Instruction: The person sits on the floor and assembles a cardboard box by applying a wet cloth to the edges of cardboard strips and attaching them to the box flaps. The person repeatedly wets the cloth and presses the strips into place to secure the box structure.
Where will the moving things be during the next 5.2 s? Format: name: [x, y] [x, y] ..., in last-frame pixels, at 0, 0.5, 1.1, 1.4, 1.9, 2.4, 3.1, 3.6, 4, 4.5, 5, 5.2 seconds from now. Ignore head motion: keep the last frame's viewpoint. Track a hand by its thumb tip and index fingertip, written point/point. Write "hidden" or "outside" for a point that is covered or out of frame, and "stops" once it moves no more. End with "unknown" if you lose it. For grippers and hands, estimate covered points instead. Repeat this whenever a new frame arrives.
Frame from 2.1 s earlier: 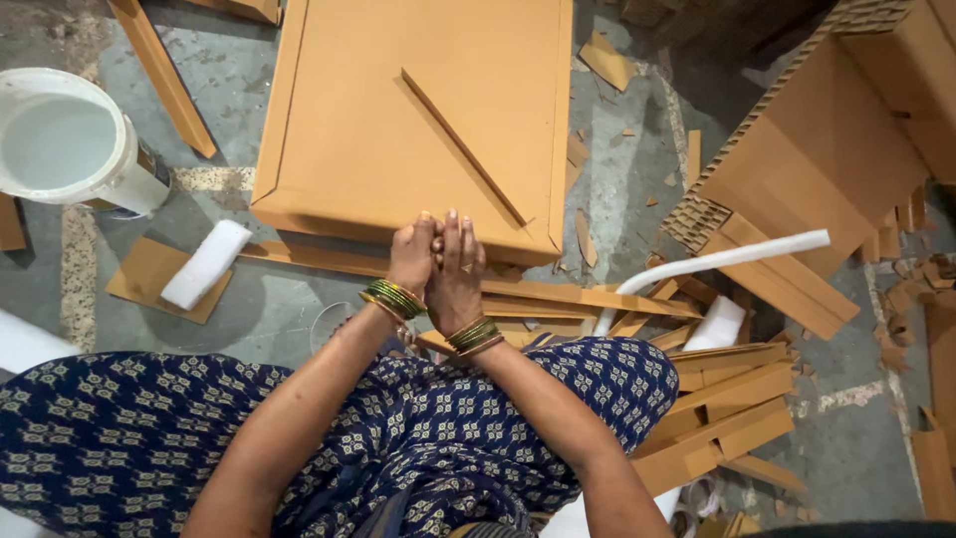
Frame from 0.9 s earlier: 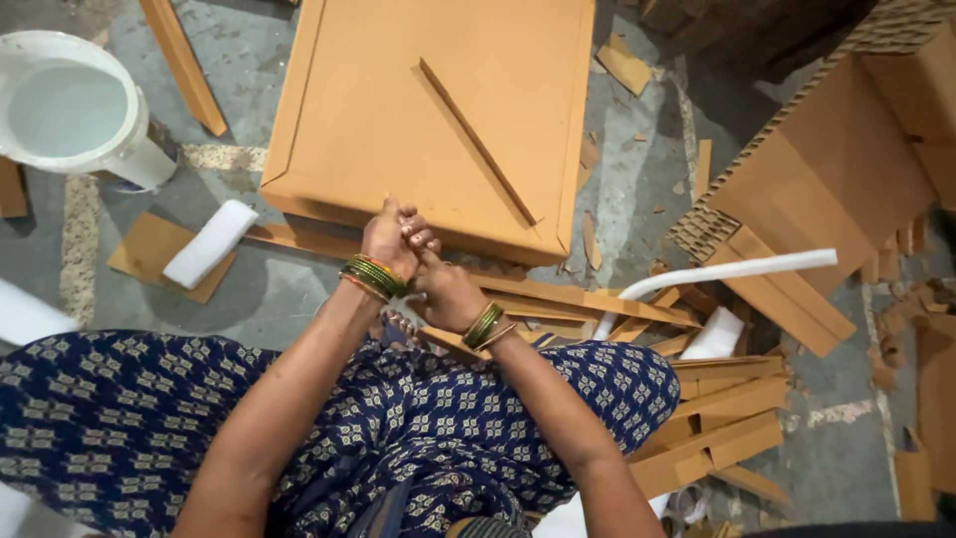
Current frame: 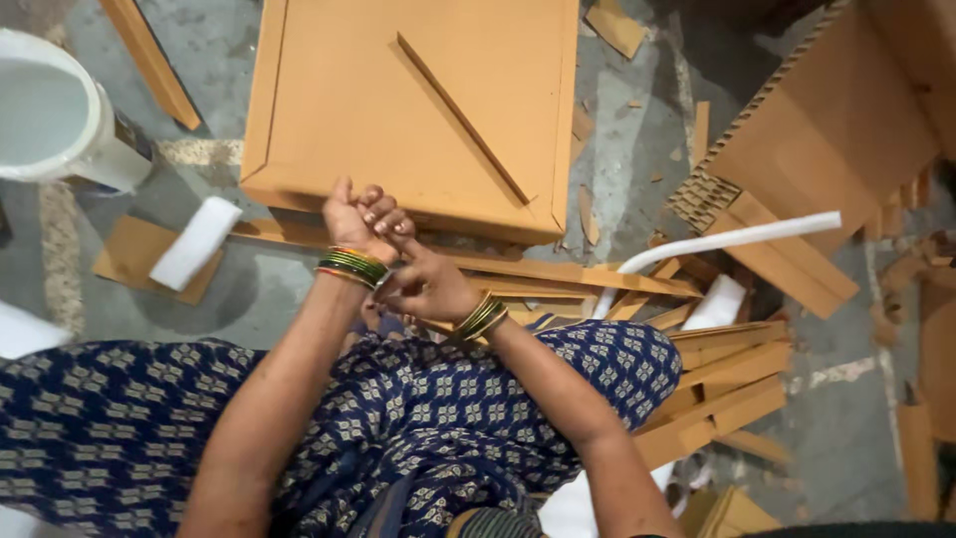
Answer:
left hand: [341, 172]/[369, 197] [395, 154]/[401, 152] [457, 198]/[464, 204] [432, 185]/[434, 204] [402, 179]/[409, 195] [379, 155]/[382, 179] [489, 247]/[488, 228] [427, 178]/[486, 185] [427, 189]/[464, 168] [523, 252]/[517, 222] [441, 196]/[427, 182] [465, 230]/[475, 223]
right hand: [398, 279]/[386, 276] [557, 191]/[513, 148] [433, 286]/[466, 207] [412, 294]/[426, 215] [479, 216]/[450, 179] [485, 235]/[477, 210] [491, 221]/[460, 230] [455, 256]/[460, 236] [527, 197]/[527, 180] [529, 197]/[514, 197] [458, 248]/[425, 258] [465, 251]/[457, 265]

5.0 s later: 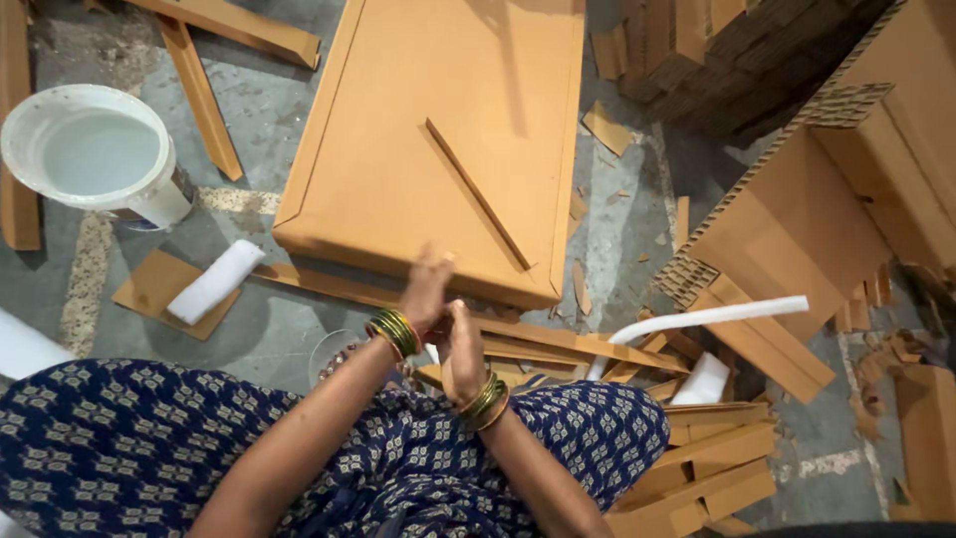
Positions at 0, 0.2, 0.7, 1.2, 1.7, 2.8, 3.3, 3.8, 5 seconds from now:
left hand: [446, 254]/[433, 241] [467, 285]/[477, 279] [450, 252]/[455, 232] [308, 188]/[285, 169] [272, 204]/[284, 215] [338, 218]/[294, 185] [388, 243]/[366, 202] [393, 217]/[358, 174] [285, 195]/[263, 184]
right hand: [461, 302]/[429, 310] [467, 304]/[459, 317] [453, 305]/[452, 274] [587, 249]/[612, 249] [578, 268]/[564, 269] [524, 257]/[560, 241] [444, 292]/[470, 249] [516, 248]/[544, 223] [556, 257]/[569, 253]

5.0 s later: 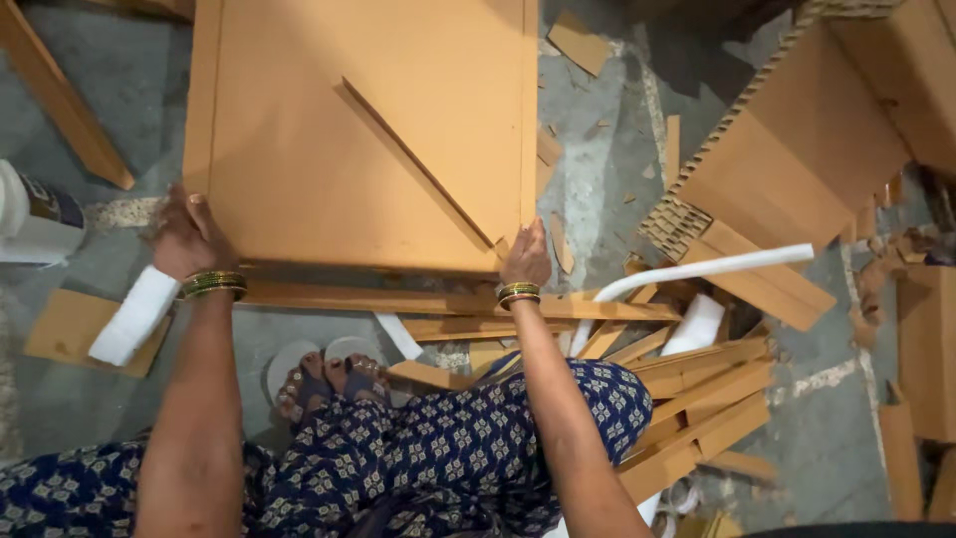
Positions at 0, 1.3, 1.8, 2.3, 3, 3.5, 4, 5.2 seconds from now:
left hand: [196, 195]/[169, 182] [204, 193]/[143, 177] [302, 216]/[261, 177] [376, 273]/[370, 225] [382, 255]/[381, 227] [346, 252]/[387, 250] [358, 259]/[394, 257] [355, 256]/[385, 252]
right hand: [525, 226]/[540, 218] [532, 222]/[552, 215] [486, 228]/[522, 202] [404, 271]/[410, 236] [398, 257]/[404, 232] [386, 263]/[400, 229] [393, 264]/[402, 236] [400, 265]/[407, 231]

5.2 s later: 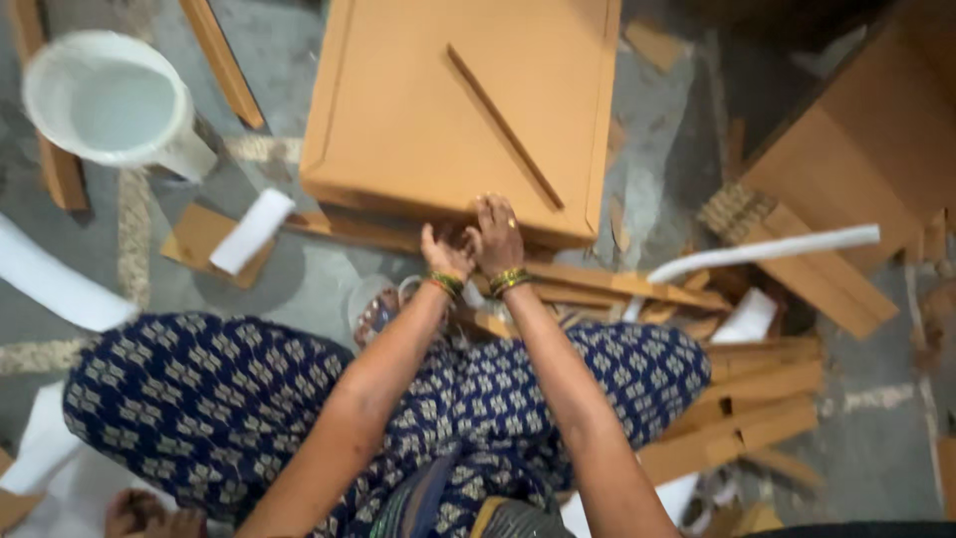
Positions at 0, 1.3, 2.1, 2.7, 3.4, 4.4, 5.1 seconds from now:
left hand: [425, 224]/[452, 223] [466, 227]/[470, 204] [437, 214]/[431, 172] [398, 200]/[372, 159] [398, 198]/[375, 160] [402, 165]/[371, 138] [367, 154]/[351, 133]
right hand: [468, 233]/[478, 201] [488, 236]/[509, 206] [552, 214]/[586, 198] [584, 205]/[596, 198] [587, 211]/[594, 202] stops

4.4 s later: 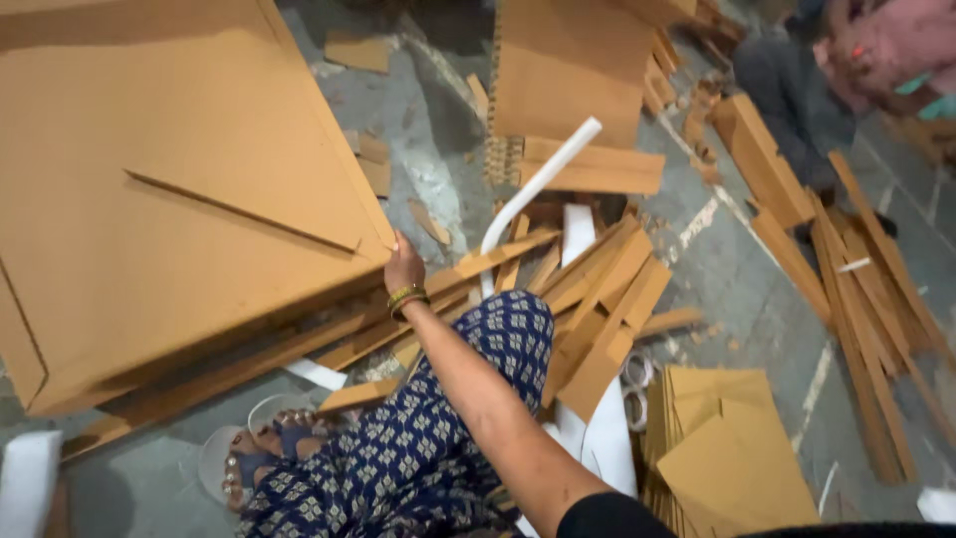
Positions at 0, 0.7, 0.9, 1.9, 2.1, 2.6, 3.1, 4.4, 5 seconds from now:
left hand: [159, 313]/[105, 308] [115, 325]/[79, 316] [125, 347]/[102, 345] [127, 356]/[111, 348] [125, 356]/[111, 350] [126, 339]/[104, 339] [120, 341]/[102, 335] [88, 311]/[64, 331] [59, 315]/[25, 316]
right hand: [398, 241]/[399, 228] [394, 238]/[395, 226] [394, 237]/[394, 226] [393, 236]/[394, 225] [392, 236]/[392, 225] [392, 235]/[393, 223] [393, 230]/[392, 217] [393, 206]/[401, 216] [391, 203]/[397, 196]

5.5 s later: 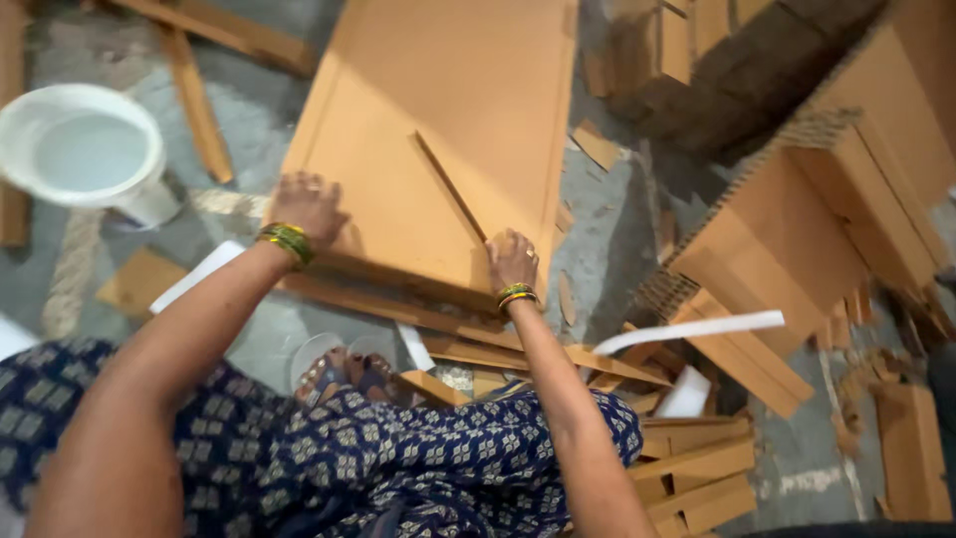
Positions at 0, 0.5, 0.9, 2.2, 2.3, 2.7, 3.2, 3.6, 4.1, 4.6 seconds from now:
short folded cardboard edge strip: [456, 197] [431, 191] [310, 238] [456, 202] [455, 207] [470, 219] [554, 225] [586, 259] [584, 246] [536, 215]
left hand: [346, 221]/[331, 190] [379, 227]/[382, 233] [340, 231]/[337, 237] [306, 154]/[305, 151] [310, 153]/[308, 152] [313, 162]/[311, 163] [297, 231]/[280, 215] [321, 227]/[298, 236] [316, 219]/[300, 226] [297, 231]/[275, 213]
right hand: [490, 243]/[511, 231] [453, 243]/[449, 236] [373, 312]/[373, 279] [457, 270]/[457, 262] [456, 271]/[455, 262] [463, 270]/[463, 261] [528, 263]/[531, 269] [553, 280]/[555, 277] [552, 278]/[556, 273] [515, 270]/[518, 269]

